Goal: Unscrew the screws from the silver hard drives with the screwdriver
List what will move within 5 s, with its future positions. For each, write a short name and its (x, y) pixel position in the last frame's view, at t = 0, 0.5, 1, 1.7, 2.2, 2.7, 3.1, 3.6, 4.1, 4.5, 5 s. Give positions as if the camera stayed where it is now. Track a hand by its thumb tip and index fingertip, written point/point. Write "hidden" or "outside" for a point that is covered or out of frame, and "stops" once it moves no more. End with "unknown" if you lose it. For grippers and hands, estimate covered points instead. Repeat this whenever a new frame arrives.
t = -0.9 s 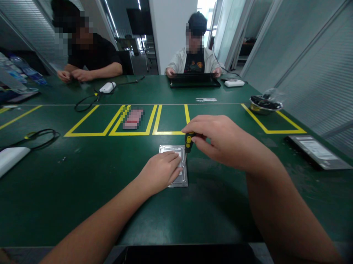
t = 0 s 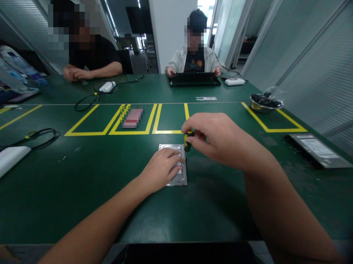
black and yellow screwdriver: (188, 143) (188, 143) (188, 143) (189, 144) (190, 143) (190, 142) (190, 140) (193, 138) (199, 133) (201, 142) (201, 147)
right hand: (191, 137)/(187, 137) (191, 139)/(185, 139) (199, 137)/(185, 137) (188, 139)/(190, 136) (182, 139)/(189, 132) (183, 139)/(190, 132) (183, 141)/(189, 134) (186, 137)/(192, 131) (196, 135)/(201, 127) (202, 142)/(203, 136) (202, 151)/(204, 149)

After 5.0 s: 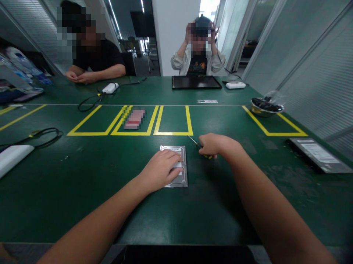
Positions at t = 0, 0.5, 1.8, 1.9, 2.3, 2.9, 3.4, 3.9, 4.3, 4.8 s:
silver hard drive: (174, 166) (174, 166) (176, 165) (176, 164) (173, 165) (172, 160) (173, 161) (172, 165) stops
left hand: (182, 169)/(184, 162) (182, 169)/(184, 161) (179, 188)/(186, 160) (179, 188)/(187, 161) (184, 186)/(188, 163) (182, 184)/(187, 161) (183, 188)/(185, 158) (112, 148)/(107, 142) (71, 159)/(59, 161) (70, 158)/(59, 160)
right hand: (202, 154)/(204, 152) (201, 152)/(206, 152) (192, 160)/(192, 156) (192, 166)/(189, 164) (183, 177)/(175, 167) (160, 205)/(166, 165) (172, 191)/(175, 166) (172, 196)/(172, 174) (173, 191)/(171, 175) (173, 188)/(171, 177)

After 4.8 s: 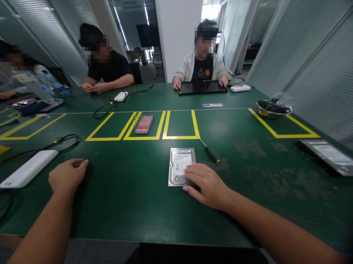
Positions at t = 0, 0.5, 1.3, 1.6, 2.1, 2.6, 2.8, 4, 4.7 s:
small silver screw: hidden hidden hidden hidden (168, 156) (169, 157) (170, 159) (174, 173) (175, 178)
right hand: (186, 189)/(183, 178) (186, 187)/(183, 178) (184, 189)/(180, 176) (184, 188)/(180, 176) (181, 187)/(176, 174) (181, 185)/(176, 174) (182, 185)/(177, 174) stops

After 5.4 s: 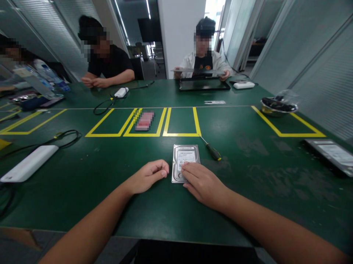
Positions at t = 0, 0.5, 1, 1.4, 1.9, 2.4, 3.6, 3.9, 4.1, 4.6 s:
left hand: (168, 172)/(167, 175) (169, 178)/(169, 179) (165, 174)/(165, 175) (168, 172)/(170, 174) (171, 178)/(173, 180) (172, 180)/(174, 184) (172, 183)/(172, 184) stops
right hand: (186, 185)/(180, 173) (186, 185)/(180, 173) (187, 185)/(180, 173) (187, 185)/(180, 173) (187, 184)/(179, 174) (187, 185)/(179, 174) (187, 185)/(180, 173) (187, 186)/(181, 173) (199, 165)/(196, 157) (214, 155)/(215, 151)

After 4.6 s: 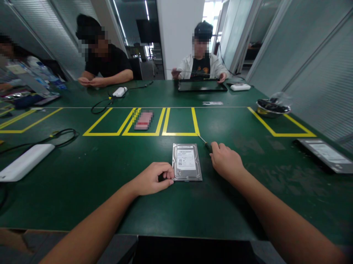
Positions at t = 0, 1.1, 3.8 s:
black and yellow screwdriver: (209, 147) (190, 141) (171, 167)
right hand: (213, 153)/(214, 149) (195, 143)/(194, 128) (170, 167)/(165, 167)

